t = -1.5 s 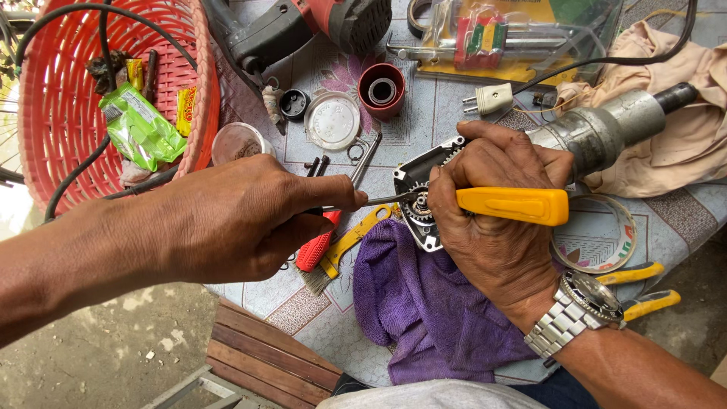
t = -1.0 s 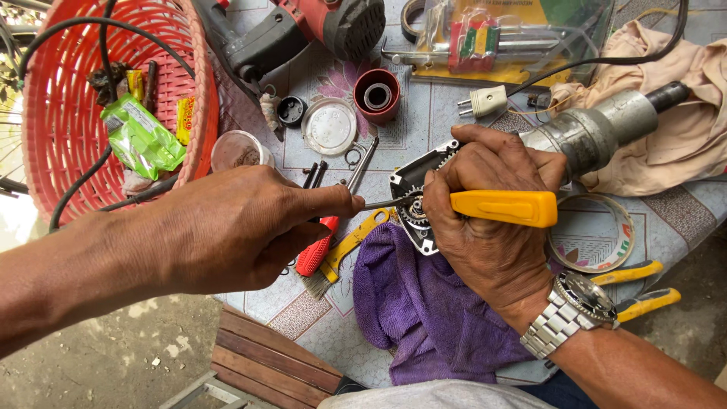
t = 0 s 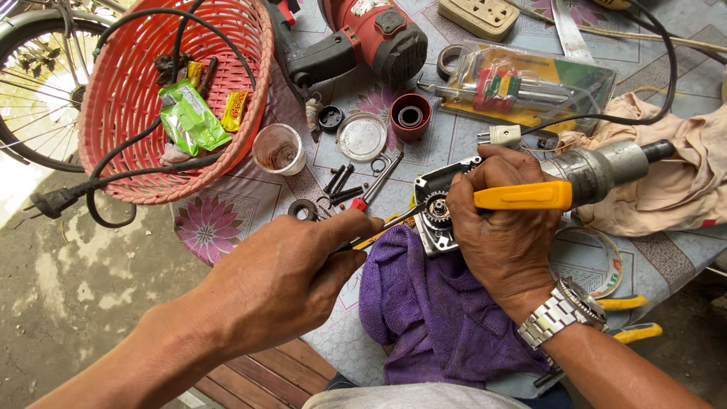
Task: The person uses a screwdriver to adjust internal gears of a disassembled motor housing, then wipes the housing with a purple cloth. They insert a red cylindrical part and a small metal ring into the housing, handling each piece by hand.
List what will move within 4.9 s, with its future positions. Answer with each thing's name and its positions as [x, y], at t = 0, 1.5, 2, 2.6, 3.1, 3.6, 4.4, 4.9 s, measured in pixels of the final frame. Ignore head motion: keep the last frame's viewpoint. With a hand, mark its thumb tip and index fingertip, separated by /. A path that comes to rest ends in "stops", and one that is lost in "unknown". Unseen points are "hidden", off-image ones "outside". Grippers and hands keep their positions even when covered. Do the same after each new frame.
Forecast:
grey metal gear housing: [551, 182] [563, 183] [515, 211] [610, 245] [661, 260] [642, 274] stops
yellow-handled screwdriver: [511, 197] [520, 196] [574, 169] [604, 156] [626, 97] [626, 68] [637, 70] [631, 87]
black-handled flat screwdriver: [358, 241] [372, 228] [369, 253] [387, 287] [407, 258] [384, 247] [386, 198] [376, 209]
purple cloth: [437, 312] [437, 312] [437, 312] [437, 312] [437, 312] [437, 312] [437, 312] [461, 304]
left hand: [364, 255]/[382, 234] [375, 251]/[387, 217] [375, 281]/[385, 240] [395, 310]/[397, 264] [415, 265]/[398, 226] [386, 263]/[383, 249] [365, 195]/[368, 173] [402, 255]/[392, 261]
right hand: [457, 181]/[474, 191] [465, 179]/[483, 189] [504, 141]/[518, 158] [530, 128]/[520, 160] [578, 82]/[535, 102] [573, 54]/[533, 116] [643, 26]/[551, 90] [622, 51]/[530, 118]

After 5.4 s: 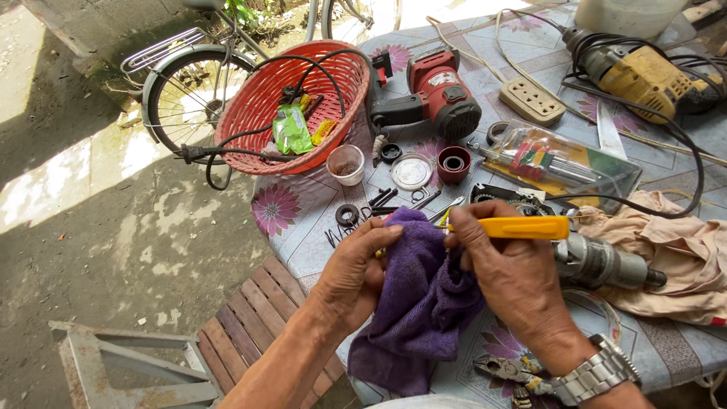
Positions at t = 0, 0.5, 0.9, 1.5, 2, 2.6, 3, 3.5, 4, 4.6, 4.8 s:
yellow-handled screwdriver: [509, 227] [494, 212] [498, 192] [512, 198] [495, 202] [492, 203] [486, 207] [493, 197] [447, 208] [412, 203] [410, 193]
purple cloth: [415, 301] [421, 283] [432, 297] [428, 295] [432, 300] [432, 296] [429, 304] [433, 301] [429, 310] [425, 306] [441, 296]
left hand: [395, 228]/[399, 225] [421, 204]/[422, 204] [432, 209]/[434, 211] [422, 208]/[423, 213] [434, 215]/[436, 219] [427, 206]/[431, 208] [437, 232]/[437, 233] [425, 224]/[432, 230] [428, 228]/[424, 223] [412, 200]/[418, 205] [411, 188]/[415, 197]
right hand: [456, 215]/[451, 221] [442, 211]/[443, 215] [445, 197]/[443, 203] [465, 190]/[457, 205] [448, 205]/[443, 218] [448, 210]/[446, 238] [444, 221]/[443, 230] [463, 210]/[453, 233] [431, 232]/[434, 243] [438, 237]/[448, 255] [479, 213]/[461, 229]

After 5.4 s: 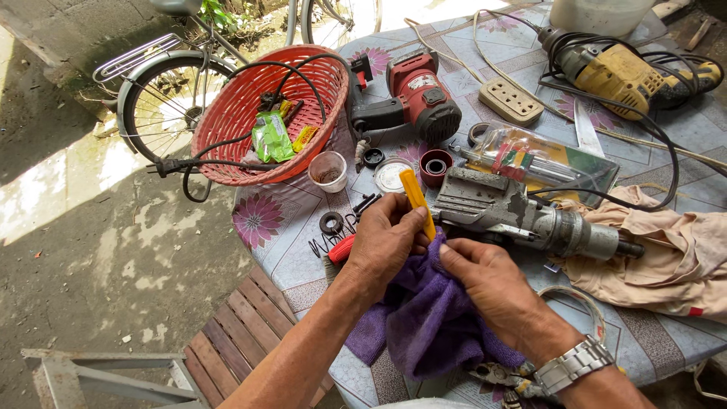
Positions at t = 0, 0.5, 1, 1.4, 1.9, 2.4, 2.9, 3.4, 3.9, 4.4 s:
grey metal gear housing: [523, 218] [523, 218] [523, 218] [523, 218] [523, 218] [523, 218] [523, 218] [526, 215] [537, 205] [529, 209]
yellow-handled screwdriver: [418, 206] [393, 200] [383, 187] [410, 229] [404, 256] [407, 228] [402, 212] stops
purple cloth: [426, 312] [413, 307] [408, 312] [415, 320] [423, 318] [451, 316] [464, 320] [443, 291] [444, 297] [437, 291]
left hand: [422, 209]/[424, 212] [397, 201]/[400, 207] [388, 187]/[388, 182] [416, 220]/[426, 198] [409, 230]/[407, 215] [397, 234]/[412, 212] [439, 278]/[433, 270] [399, 171]/[408, 170] [463, 164]/[460, 166] [491, 241]/[470, 198]
right hand: [442, 250]/[425, 254] [449, 248]/[434, 257] [439, 269]/[431, 274] [445, 258]/[436, 268] [444, 273]/[432, 258] [542, 259]/[530, 267] [518, 225]/[556, 190] [500, 248]/[513, 209] [492, 243]/[521, 211] [498, 236]/[505, 200]

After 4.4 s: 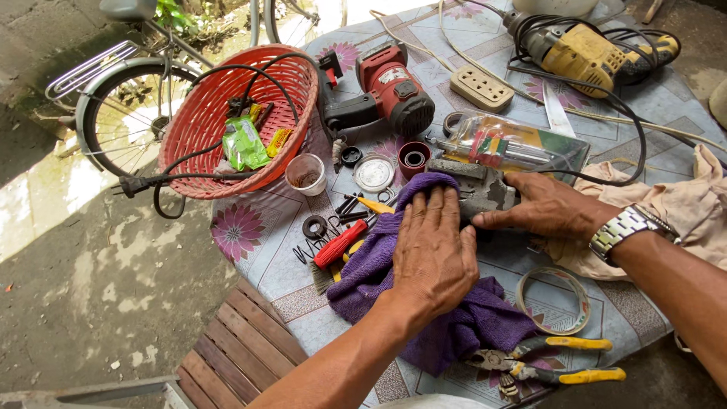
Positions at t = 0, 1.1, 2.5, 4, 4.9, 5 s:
grey metal gear housing: [500, 199] [497, 201] [505, 208] [561, 220] [532, 297] [531, 293]
purple cloth: [420, 284] [428, 288] [427, 287] [428, 270] [443, 289] [444, 287]
left hand: [470, 229]/[446, 187] [474, 227]/[461, 188] [462, 256]/[479, 216] [401, 172]/[403, 166] [421, 210]/[428, 197] [418, 208]/[422, 195]
right hand: [476, 223]/[481, 185] [479, 226]/[502, 198] [490, 253]/[496, 202] [531, 214]/[546, 241] [525, 288]/[525, 313] [525, 293]/[526, 312]

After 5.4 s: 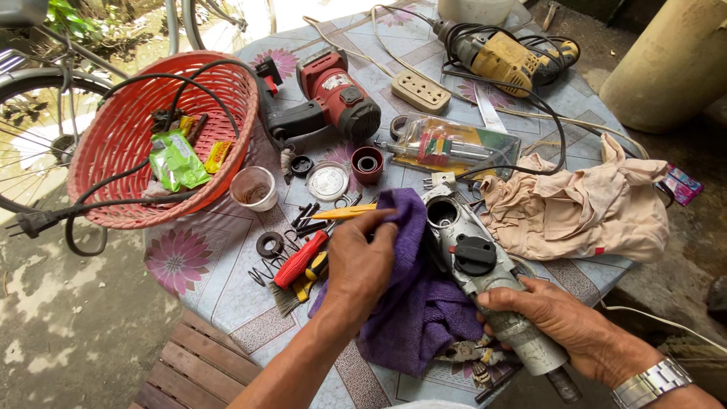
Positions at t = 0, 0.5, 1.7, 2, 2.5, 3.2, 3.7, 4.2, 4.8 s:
grey metal gear housing: [491, 278] [493, 287] [494, 283] [495, 285] [495, 279] [493, 270] [485, 276] [482, 258] [439, 202]
purple cloth: [407, 290] [409, 295] [401, 281] [404, 281] [401, 287] [401, 293] [404, 301] [420, 301] [412, 305]
left hand: [390, 228]/[392, 214] [410, 226]/[416, 222] [429, 198]/[425, 192] [428, 196]/[422, 194] [437, 249]/[439, 244] [453, 296]/[448, 286] [441, 270]/[432, 256] [435, 275]/[442, 271] [408, 225]/[418, 228]
right hand: [483, 292]/[483, 304] [471, 306]/[490, 305] [474, 301]/[489, 296] [472, 302]/[485, 298] [473, 298]/[487, 301] [476, 287]/[486, 301] [464, 290]/[477, 306] [451, 263]/[474, 290] [434, 171]/[434, 149]

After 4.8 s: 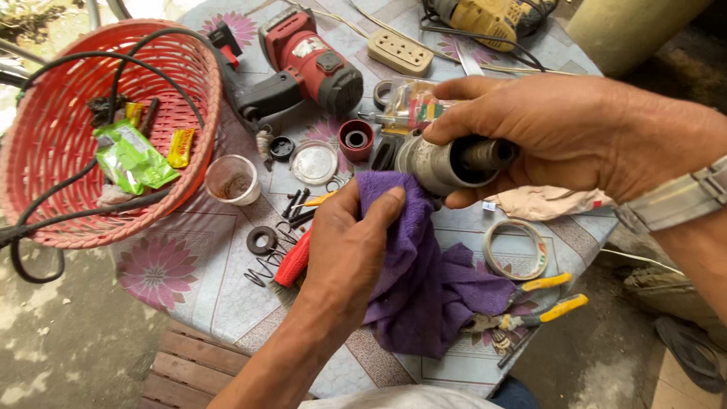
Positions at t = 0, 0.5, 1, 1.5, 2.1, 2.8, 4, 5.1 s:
grey metal gear housing: [429, 161] [426, 156] [417, 135] [440, 134] [470, 132] [415, 139] [435, 129] [440, 149]
purple cloth: [415, 273] [404, 262] [413, 263] [426, 236] [422, 237] [405, 266] [404, 274] [408, 279]
left hand: [400, 190]/[409, 191] [414, 155]/[396, 147] [394, 206]/[408, 187] [456, 145]/[456, 119] [444, 104]/[450, 96] [408, 339]/[396, 336] [369, 259]/[363, 265] [369, 288]/[360, 293]
right hand: [426, 126]/[416, 104] [423, 125]/[402, 132] [409, 161]/[412, 111] [413, 150]/[412, 114] [410, 148]/[397, 114] [398, 157]/[407, 103] [393, 144]/[447, 105] [412, 109]/[449, 91]

